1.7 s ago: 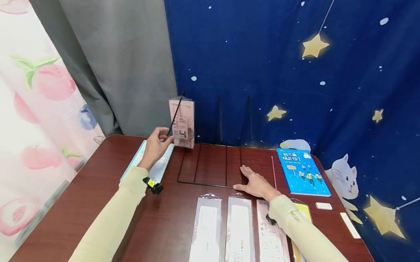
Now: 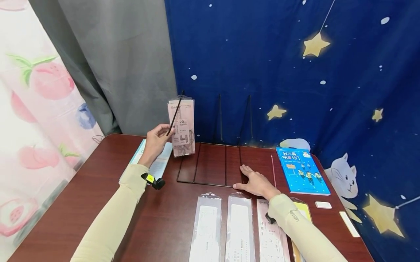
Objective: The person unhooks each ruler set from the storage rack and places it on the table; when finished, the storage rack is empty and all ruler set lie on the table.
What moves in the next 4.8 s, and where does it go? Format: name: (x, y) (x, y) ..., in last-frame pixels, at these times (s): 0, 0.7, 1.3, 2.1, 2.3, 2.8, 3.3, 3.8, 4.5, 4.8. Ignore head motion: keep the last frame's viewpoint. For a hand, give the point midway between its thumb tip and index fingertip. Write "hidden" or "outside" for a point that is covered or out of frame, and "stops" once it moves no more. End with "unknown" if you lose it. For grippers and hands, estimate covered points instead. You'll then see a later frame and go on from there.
pink ruler set: (182, 127) (181, 139) (180, 151) (176, 167) (176, 170) (174, 176) (174, 184) (174, 216) (172, 230) (171, 230)
left hand: (170, 128) (168, 139) (166, 150) (160, 166) (161, 169) (157, 175) (157, 183) (160, 209) (161, 222) (160, 223)

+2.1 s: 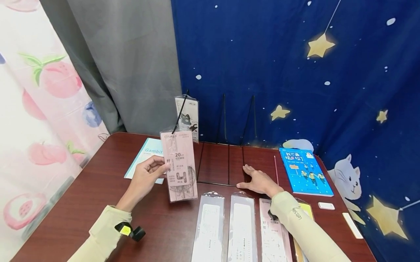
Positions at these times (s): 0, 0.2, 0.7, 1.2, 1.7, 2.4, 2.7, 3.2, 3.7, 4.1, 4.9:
pink ruler set: (180, 165) (180, 169) (178, 174) (178, 182) (177, 213) (175, 228) stops
white ruler set with black cats: (187, 119) (187, 119) (187, 119) (187, 119) (187, 119) (187, 119) (187, 119) (187, 119) (187, 119) (187, 119) (197, 120)
left hand: (165, 164) (165, 167) (162, 173) (162, 181) (164, 206) (165, 220) (164, 220) (162, 221) (164, 206) (169, 156) (175, 119)

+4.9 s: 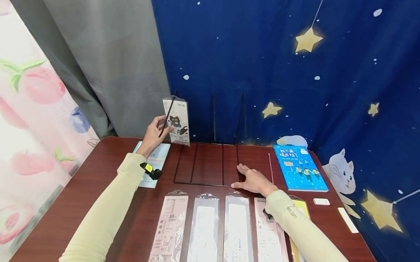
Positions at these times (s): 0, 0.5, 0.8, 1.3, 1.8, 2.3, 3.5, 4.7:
white ruler set with black cats: (177, 122) (177, 122) (178, 125) (176, 136) (173, 152) (168, 166) (159, 185) (127, 236)
left hand: (165, 121) (165, 122) (167, 125) (164, 135) (159, 149) (153, 163) (145, 181) (118, 225)

